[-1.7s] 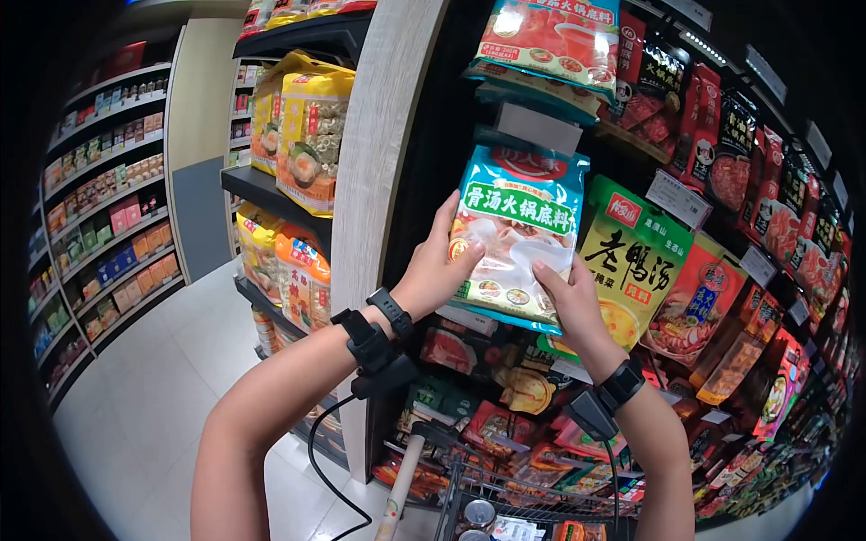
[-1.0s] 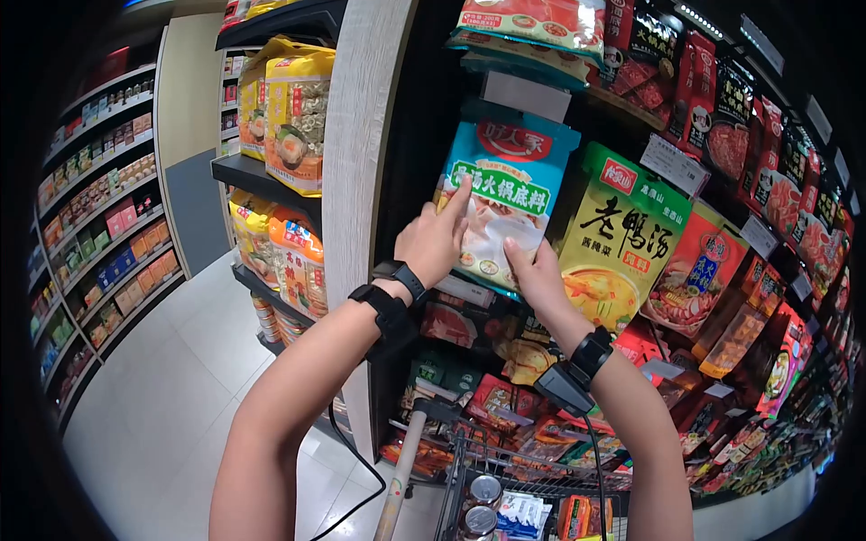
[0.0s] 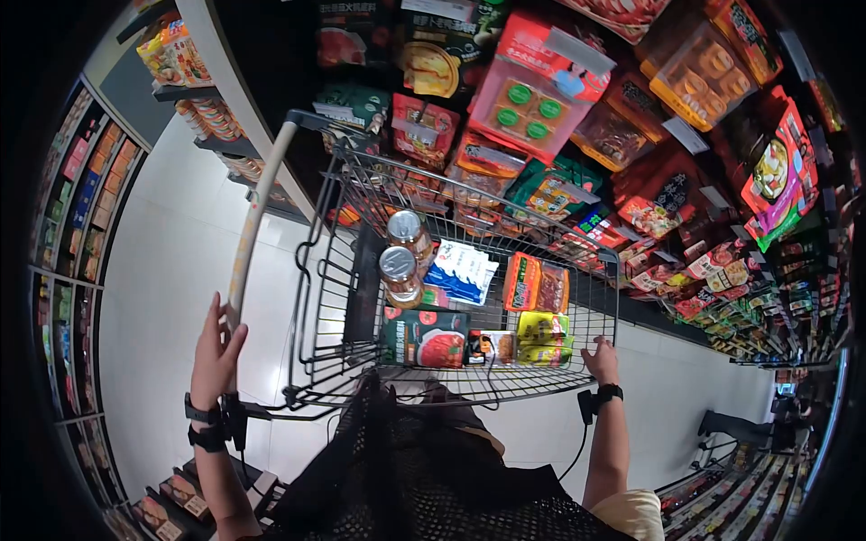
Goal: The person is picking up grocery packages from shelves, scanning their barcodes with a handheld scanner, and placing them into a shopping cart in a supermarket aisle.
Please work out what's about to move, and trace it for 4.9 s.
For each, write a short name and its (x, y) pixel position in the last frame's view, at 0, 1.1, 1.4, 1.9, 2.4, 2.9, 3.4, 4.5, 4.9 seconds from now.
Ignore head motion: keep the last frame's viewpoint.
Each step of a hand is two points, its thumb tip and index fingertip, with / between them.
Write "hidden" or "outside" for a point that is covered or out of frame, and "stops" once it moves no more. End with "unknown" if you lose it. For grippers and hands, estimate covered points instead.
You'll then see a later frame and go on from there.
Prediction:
dark green tomato hot pot base packet: (425, 338) (425, 338) (425, 338) (425, 338) (416, 333) (454, 286) (500, 264) (258, 323) (293, 296)
black handheld barcode scanner: (484, 348) (484, 348) (484, 348) (484, 348) (484, 348) (484, 348) (484, 348) (509, 330) (574, 334)
left hand: (241, 325)/(216, 289) (244, 303)/(235, 323) (243, 304)/(235, 321) (241, 309)/(233, 323) (243, 308)/(236, 322) (232, 302)/(209, 300) (457, 269)/(451, 248) (298, 243)/(319, 254) (356, 221)/(362, 243)
right hand: (584, 349)/(598, 337) (599, 355)/(608, 357) (572, 328)/(596, 315) (429, 315)/(435, 291) (438, 349)/(439, 342) (482, 309)/(478, 292) (517, 310)/(507, 276) (498, 329)/(497, 328) (558, 398)/(536, 340)

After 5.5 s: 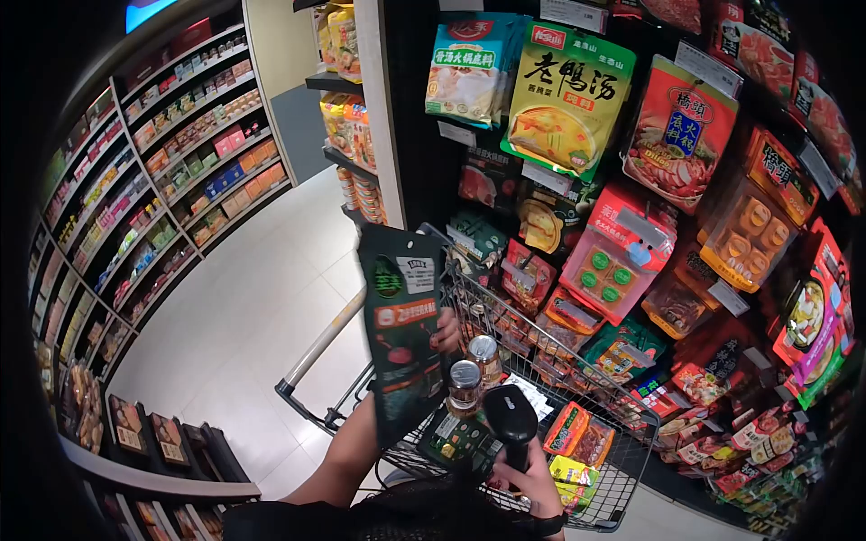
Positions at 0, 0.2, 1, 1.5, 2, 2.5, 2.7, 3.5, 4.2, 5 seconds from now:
dark green tomato hot pot base packet: (405, 333) (455, 328) (479, 335) (469, 232) (473, 199) (472, 198) (471, 198) (468, 206) (465, 195) (477, 194)
black handheld barcode scanner: (513, 423) (522, 437) (511, 477) stops
left hand: (429, 310)/(433, 328) (411, 294)/(438, 306) (442, 300)/(466, 312) (435, 199)/(426, 205) (437, 177)/(431, 177) (433, 173)/(429, 175) (434, 172)/(430, 175) (430, 178)/(426, 180) (429, 181)/(422, 158) (461, 159)/(460, 144)
right hand: (494, 466)/(509, 425) (512, 458)/(533, 436) (531, 393)/(511, 378) (482, 239)/(489, 227) (477, 206)/(488, 200) (474, 206)/(484, 198) (472, 203)/(482, 196) (467, 211)/(476, 207) (462, 193)/(470, 188) (470, 196)/(478, 194)

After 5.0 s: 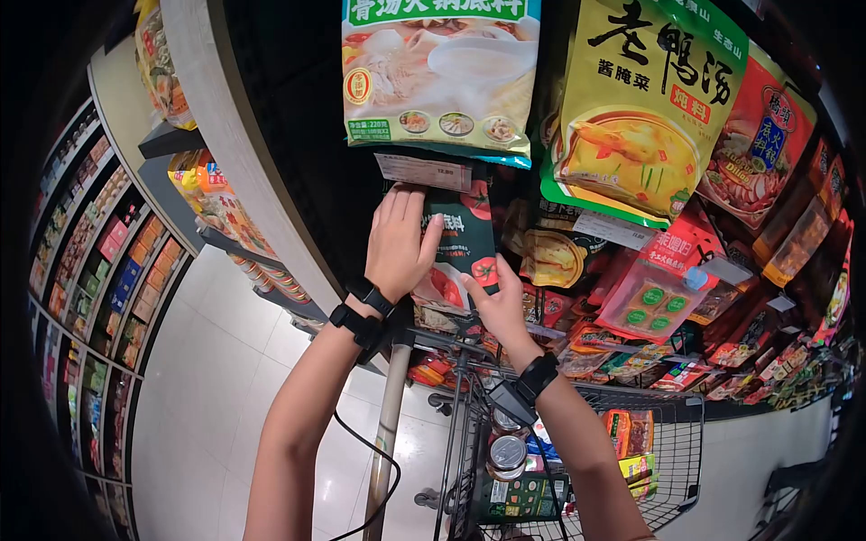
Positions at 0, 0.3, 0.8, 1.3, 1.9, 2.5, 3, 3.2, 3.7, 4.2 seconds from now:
dark green tomato hot pot base packet: (453, 243) (460, 242) (463, 238) (473, 211) (440, 211) stops
dark green duck soup seasoning packet: (525, 496) (525, 496) (525, 496) (525, 496) (525, 496) (525, 496) (525, 496) (518, 499) (526, 504) (604, 475)
left hand: (437, 216)/(424, 185) (451, 227)/(439, 192) (452, 224)/(445, 193) (464, 202)/(457, 188) (436, 335)/(431, 279) outside/(366, 540) outside outside outside outside
right hand: (465, 270)/(474, 258) (471, 277)/(479, 266) (475, 273)/(483, 264) (511, 299)/(516, 287) (688, 462)/(696, 454) (639, 503)/(646, 491) (548, 490)/(560, 466) (544, 499)/(555, 479) (558, 511)/(563, 495) (619, 505)/(620, 495)

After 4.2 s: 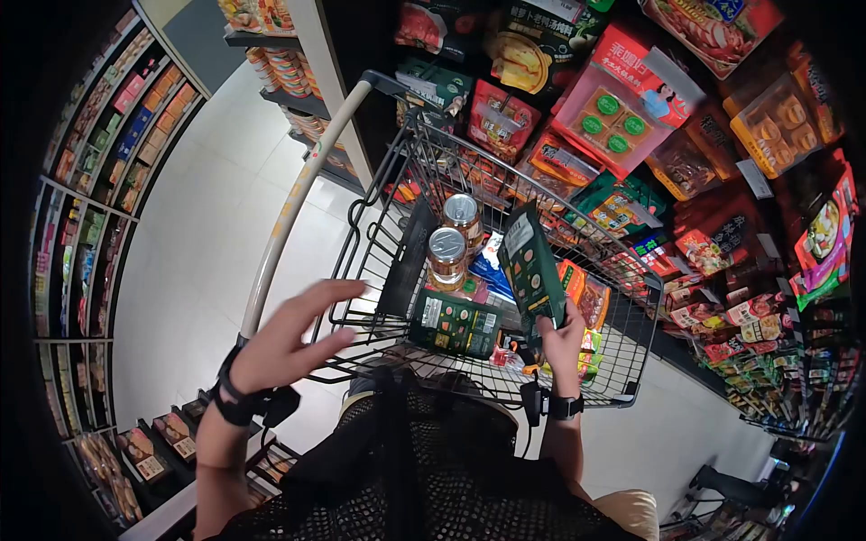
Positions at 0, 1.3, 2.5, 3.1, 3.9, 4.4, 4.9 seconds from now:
dark green duck soup seasoning packet: (532, 270) (512, 260) (375, 290) (363, 279) (358, 275) (484, 292) (507, 172)
black handheld barcode scanner: (521, 353) hidden (521, 342) (545, 325) (535, 304) (514, 329) (501, 345)
left hand: (350, 338)/(365, 284) (457, 249)/(474, 249) (391, 236)/(416, 224) (399, 232)/(432, 221) (375, 221)/(402, 223) (454, 224)/(450, 237) (460, 131)/(466, 144)
right hand: (542, 315)/(545, 302) (517, 320)/(532, 329) (529, 338)/(529, 343) (580, 386)/(535, 343) (543, 337)/(537, 323) (515, 365)/(527, 360) (530, 206)/(537, 219)

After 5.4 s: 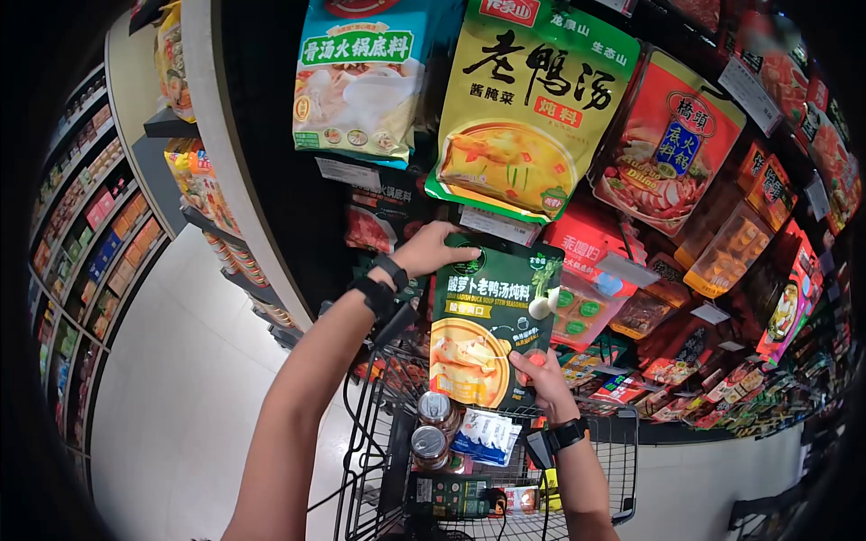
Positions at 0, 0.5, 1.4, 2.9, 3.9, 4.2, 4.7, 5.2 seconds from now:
dark green duck soup seasoning packet: (492, 322) (493, 301) (491, 292) (484, 270) stops
dark green duck soup seasoning packet: (449, 496) (449, 496) (449, 496) (449, 496) (456, 507) (450, 493) (445, 479) (494, 500)
left hand: (477, 254)/(470, 236) (470, 220)/(477, 206) (479, 214)/(482, 201) (341, 467)/(342, 456) (440, 538)/(431, 532) (462, 525)/(475, 507) (428, 526)/(433, 497) outside/(474, 518)
right hand: (513, 350)/(522, 355) (510, 332)/(514, 328) (506, 318)/(509, 318) (475, 478)/(481, 457) (487, 526)/(492, 523) outside (530, 527)/(559, 484) outside/(505, 520)

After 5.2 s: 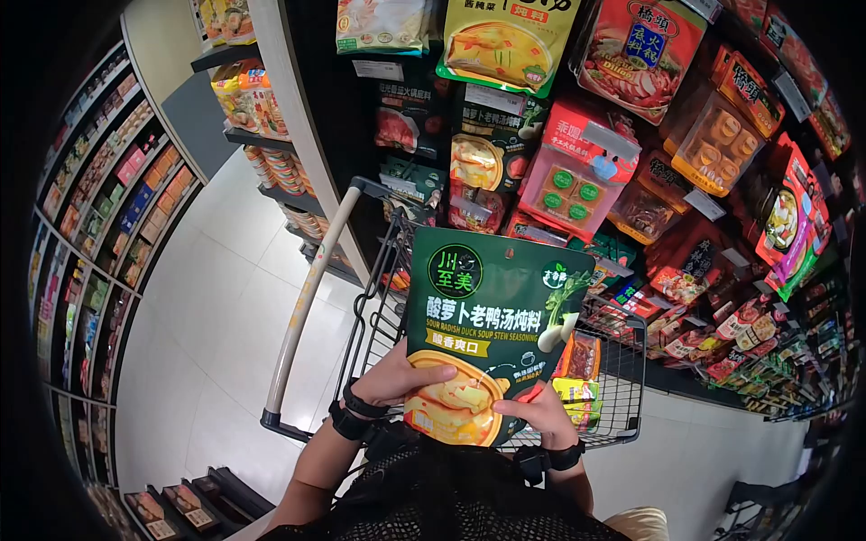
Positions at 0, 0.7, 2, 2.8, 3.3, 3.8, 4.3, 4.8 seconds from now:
dark green duck soup seasoning packet: (487, 335) (477, 337) (440, 312) (482, 286) (484, 281) (482, 281) (491, 283) (438, 259)
left hand: (454, 370)/(464, 340) (454, 356)/(456, 334) (385, 293)/(426, 299) (449, 352)/(452, 317) (447, 350)/(451, 319) (443, 348)/(447, 320) (448, 339)/(437, 293) (441, 299)/(446, 285)
right hand: (493, 406)/(498, 364) (490, 387)/(508, 401) (498, 370)/(492, 342) (499, 349)/(498, 334) (498, 351)/(499, 335) (494, 353)/(495, 335) (496, 344)/(498, 338) (454, 362)/(461, 330)

